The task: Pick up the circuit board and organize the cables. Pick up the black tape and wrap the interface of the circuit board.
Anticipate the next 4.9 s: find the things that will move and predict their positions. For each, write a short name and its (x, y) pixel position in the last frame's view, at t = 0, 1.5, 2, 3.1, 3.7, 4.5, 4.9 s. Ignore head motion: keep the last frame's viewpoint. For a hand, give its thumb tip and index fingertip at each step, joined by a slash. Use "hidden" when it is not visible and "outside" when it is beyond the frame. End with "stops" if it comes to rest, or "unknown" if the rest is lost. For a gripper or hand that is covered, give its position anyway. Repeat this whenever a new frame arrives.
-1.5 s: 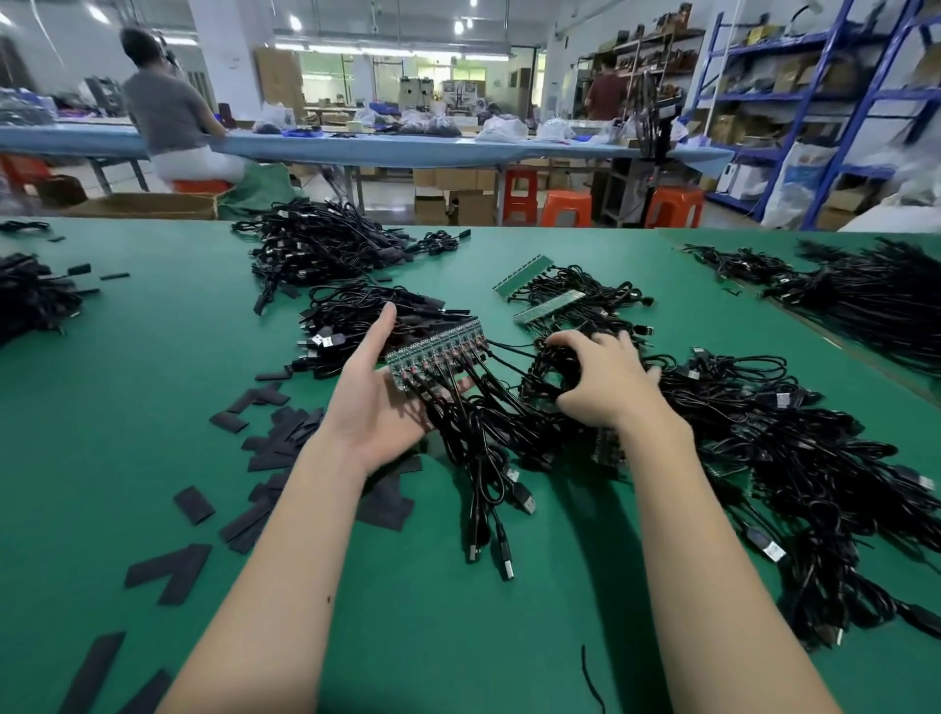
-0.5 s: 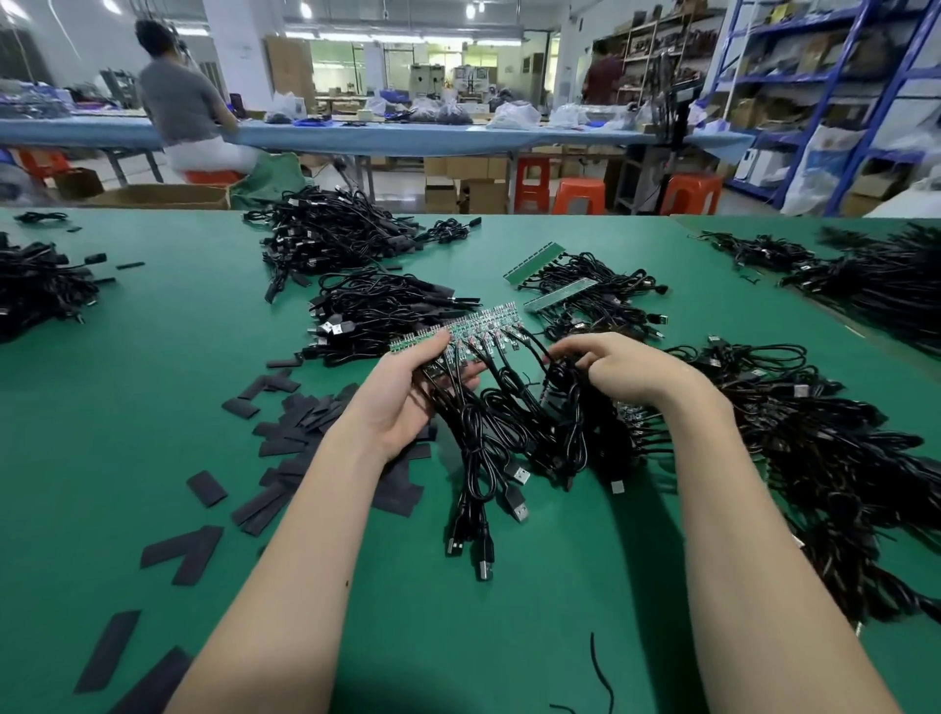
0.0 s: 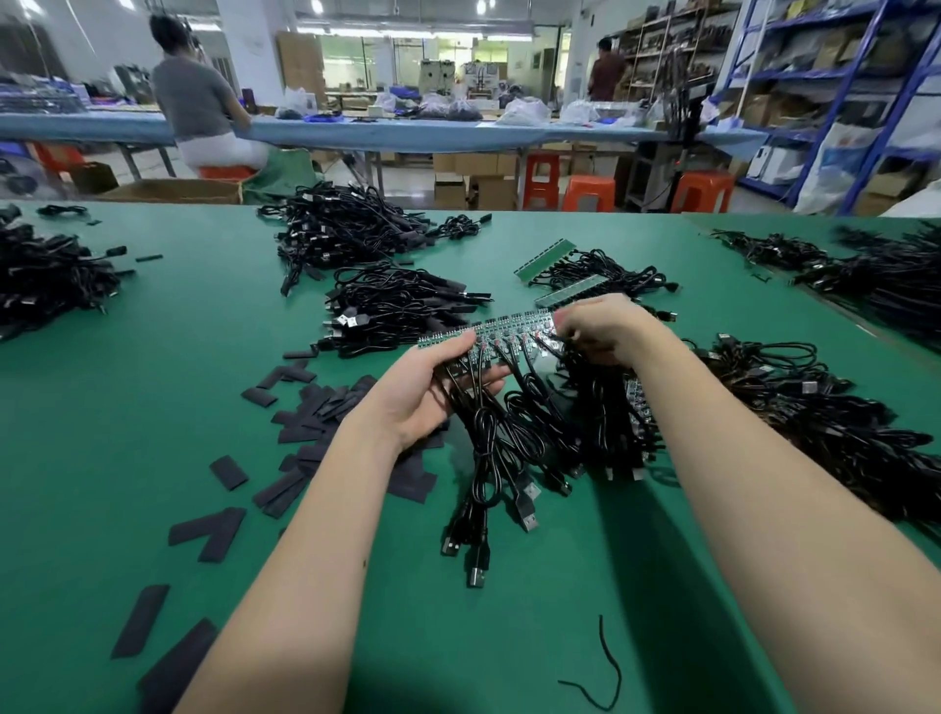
green circuit board strip with black USB cables: (497, 400) (443, 438) (455, 442) (462, 469) (468, 474) (478, 496) (478, 496)
circuit board strip with bunched black cables: (606, 400) (630, 309) (607, 314) (589, 322) stops
coiled black USB cable with small circuit board: hidden (538, 376) (544, 376) (553, 441) (550, 443) (503, 372) (469, 410)
left hand: (478, 340)/(489, 346) (446, 357)/(433, 377) (465, 341)/(442, 366) (490, 323)/(459, 390) (486, 326)/(458, 393) (493, 355)/(516, 367) (461, 298)/(473, 309)
right hand: (561, 336)/(551, 332) (662, 273)/(699, 255) (615, 290)/(659, 258) (485, 368)/(486, 380) (484, 380)/(480, 377) (511, 223)/(522, 220) (485, 280)/(493, 283)

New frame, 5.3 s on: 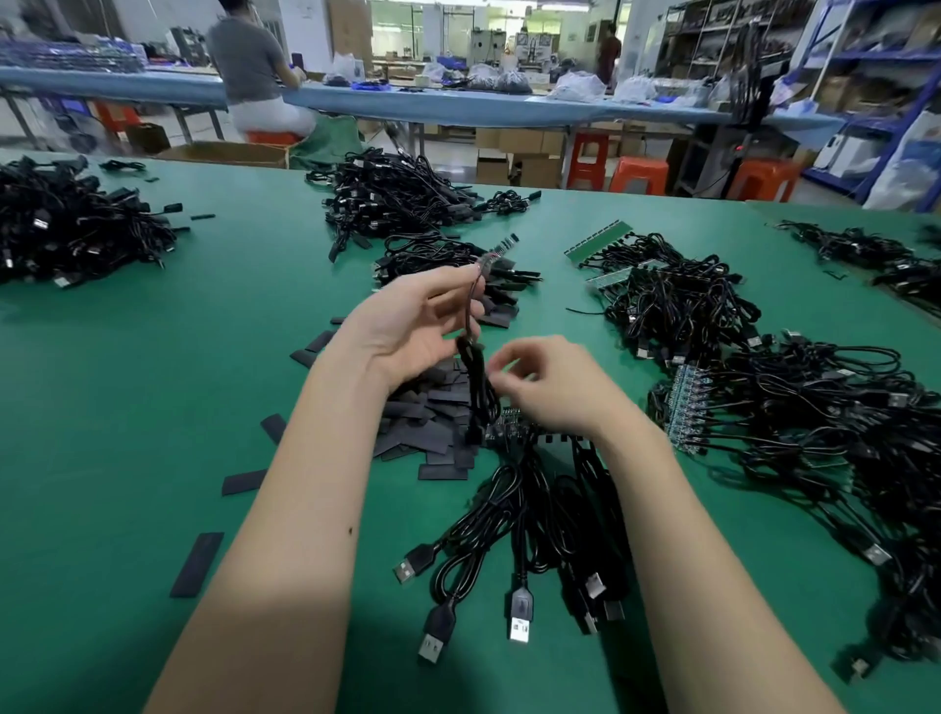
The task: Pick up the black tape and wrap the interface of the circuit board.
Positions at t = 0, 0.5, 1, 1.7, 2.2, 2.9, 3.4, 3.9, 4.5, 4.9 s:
coiled black USB cable with small circuit board: (475, 375) (440, 368) (458, 393) (461, 395) (460, 396) (458, 397) (448, 398) (453, 403) (488, 390) (494, 395)
flat black sleeve: hidden (474, 408) (561, 296) (589, 276) (591, 279) (588, 285) (581, 290) (567, 293) (588, 297) (580, 304)
left hand: (482, 276)/(488, 281) (451, 248)/(456, 249) (518, 305)/(528, 300) (523, 300)/(535, 303) (522, 305)/(535, 306) (523, 304)/(530, 304) (524, 311)/(526, 300) (540, 314)/(527, 306) (553, 325)/(553, 311) (561, 324)/(554, 313)
right hand: (493, 377)/(487, 384) (470, 409)/(481, 403) (550, 297)/(569, 299) (573, 283)/(583, 268) (576, 287)/(584, 275) (571, 292)/(580, 281) (570, 298)/(573, 283) (557, 303)/(555, 286) (588, 294)/(581, 295) (577, 300)/(570, 299)

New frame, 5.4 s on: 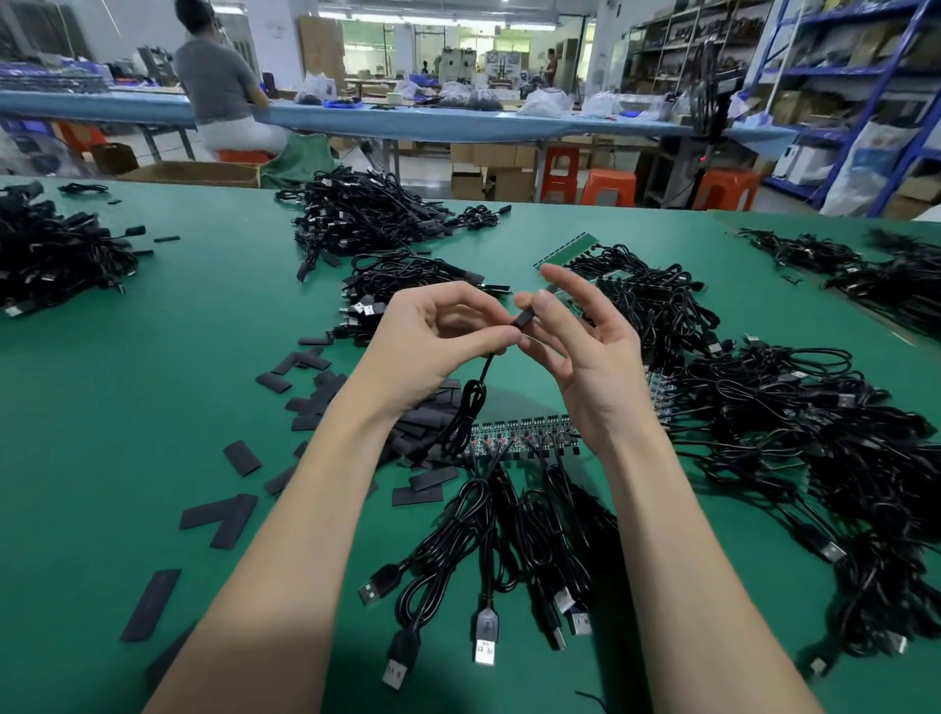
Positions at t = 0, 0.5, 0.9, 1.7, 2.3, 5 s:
coiled black USB cable with small circuit board: (466, 409) (471, 412) (469, 408) (420, 289) (427, 301) hidden
left hand: (513, 340)/(507, 328) (514, 341)/(506, 331) (515, 340)/(507, 327) (431, 260)/(436, 262) (434, 302)/(421, 294) unknown
right hand: (537, 298)/(541, 271) (531, 300)/(535, 277) (535, 303)/(543, 286) (547, 328)/(532, 338) (555, 395)/(556, 404) (407, 427)/(405, 393)

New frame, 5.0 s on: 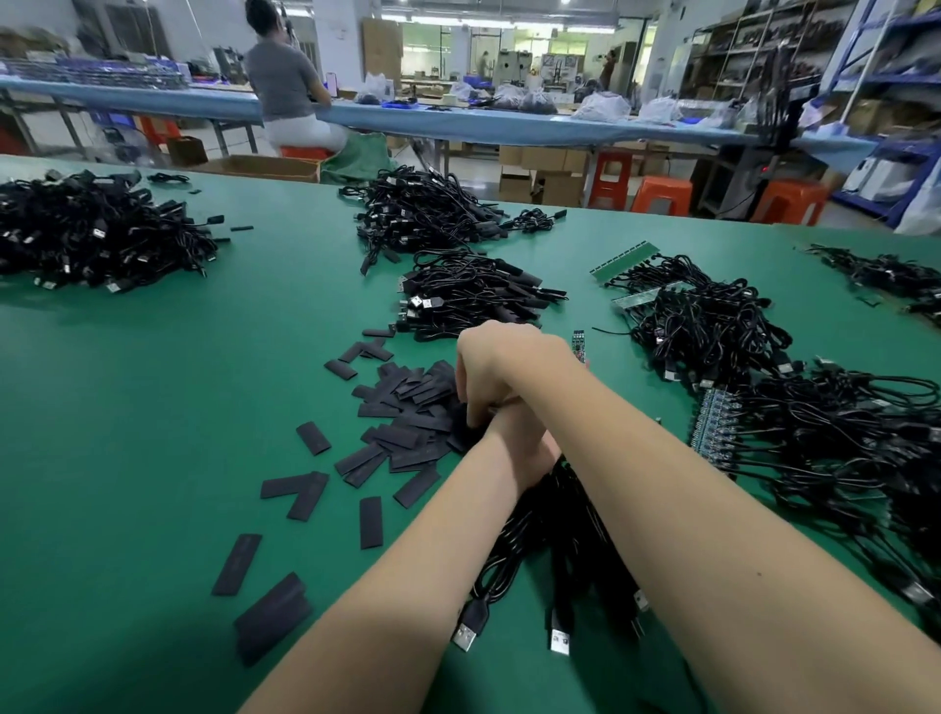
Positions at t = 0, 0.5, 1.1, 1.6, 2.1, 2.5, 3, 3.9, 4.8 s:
flat black sleeve: hidden (599, 308) (636, 318) (635, 321) (644, 346) (629, 356) (631, 351) (622, 357) (613, 355)
right hand: (468, 422)/(466, 390) (589, 295)/(608, 297) (627, 313)/(627, 311) (620, 323)/(626, 317) (640, 348)/(636, 332) (623, 352)/(620, 346) (628, 342)/(620, 348) (614, 364)/(603, 360) (621, 348)/(613, 322)

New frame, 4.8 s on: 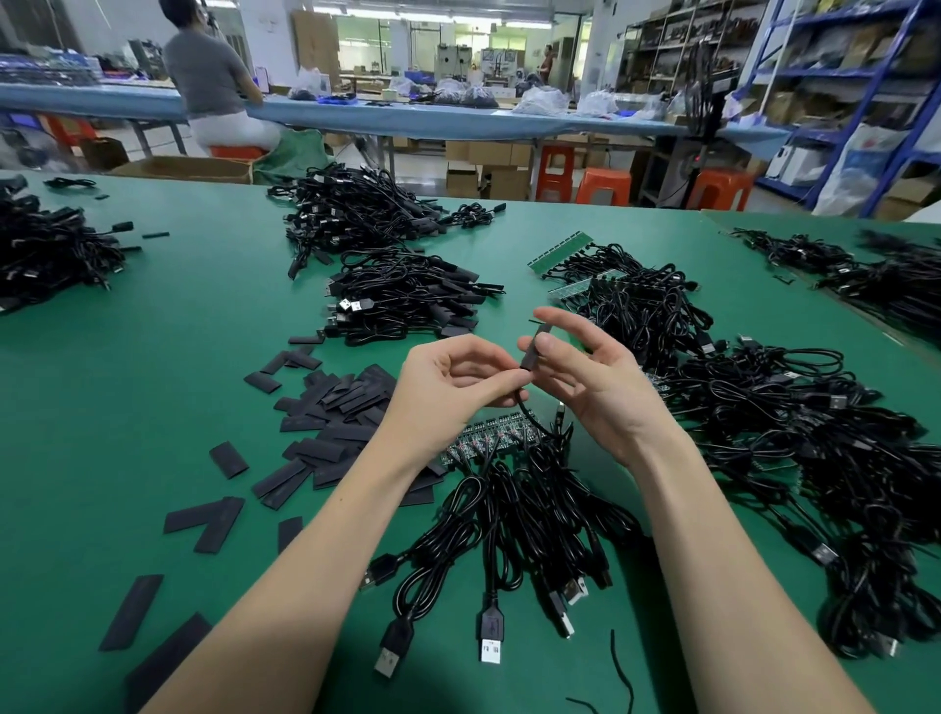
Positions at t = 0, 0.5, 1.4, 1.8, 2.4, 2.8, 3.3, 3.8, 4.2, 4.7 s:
green circuit board strip with black USB cables: (503, 495) (503, 495) (503, 495) (500, 488) (496, 492) (496, 475) (501, 487) (497, 501) stops
coiled black USB cable with small circuit board: (550, 437) (549, 437) (560, 337) (482, 280) (411, 279) hidden hidden hidden hidden hidden
flat black sleeve: (535, 347) (532, 353) (483, 294) hidden hidden hidden hidden hidden hidden hidden
coiled black USB cable with small circuit board: hidden hidden hidden hidden hidden hidden (565, 474) (562, 399) (474, 366) (404, 354)
left hand: (524, 381)/(515, 371) (523, 380)/(515, 371) (491, 295)/(491, 304) (512, 393)/(509, 398) (503, 410)/(501, 414) (505, 373)/(487, 408) (505, 332)/(478, 399) (520, 348)/(525, 349) (463, 308)/(466, 302) (399, 267)/(407, 259)
right hand: (540, 341)/(534, 315) (533, 340)/(533, 321) (561, 342)/(548, 353) (483, 287)/(481, 276) (408, 251)/(406, 251) (517, 367)/(518, 387) (517, 395)/(516, 397) (543, 317)/(550, 320) (480, 290)/(486, 290) (421, 420)/(447, 414)

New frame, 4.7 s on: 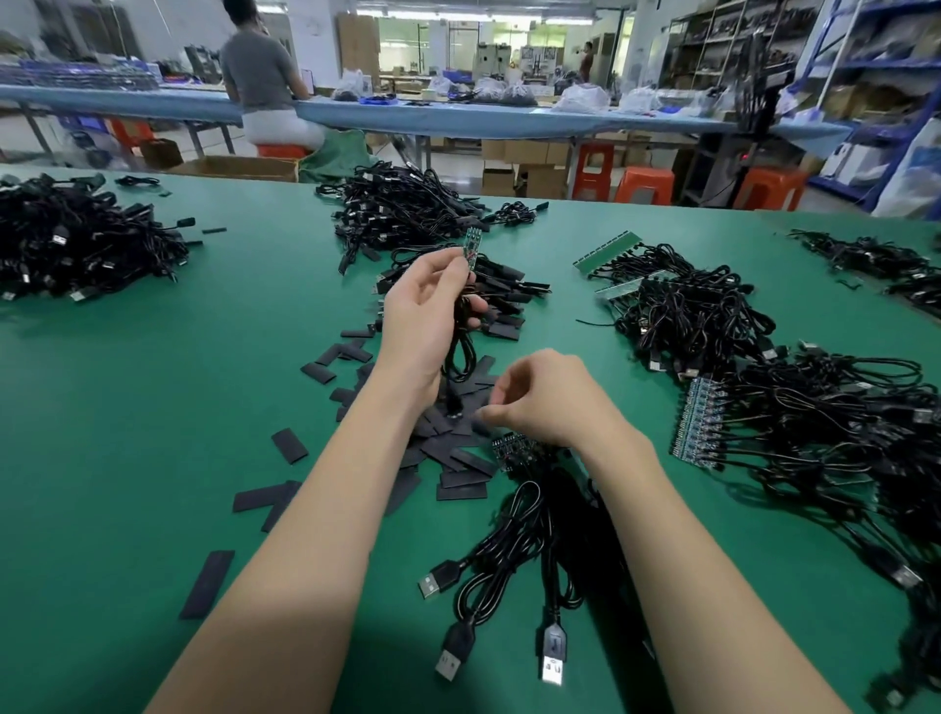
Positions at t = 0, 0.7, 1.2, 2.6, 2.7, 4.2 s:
coiled black USB cable with small circuit board: (460, 350) (464, 374) (473, 386) (491, 389) (491, 389) (499, 404)
flat black sleeve: (484, 423) (575, 319) (587, 301) (585, 317) (585, 315) (572, 325)
left hand: (459, 264)/(467, 256) (513, 321)/(518, 320) (528, 329)/(535, 325) (547, 344)/(541, 331) (548, 342)/(542, 332) (552, 353)/(548, 344)
right hand: (474, 417)/(498, 411) (558, 328)/(565, 319) (573, 307)/(576, 295) (573, 322)/(573, 313) (575, 316)/(574, 310) (561, 334)/(552, 334)

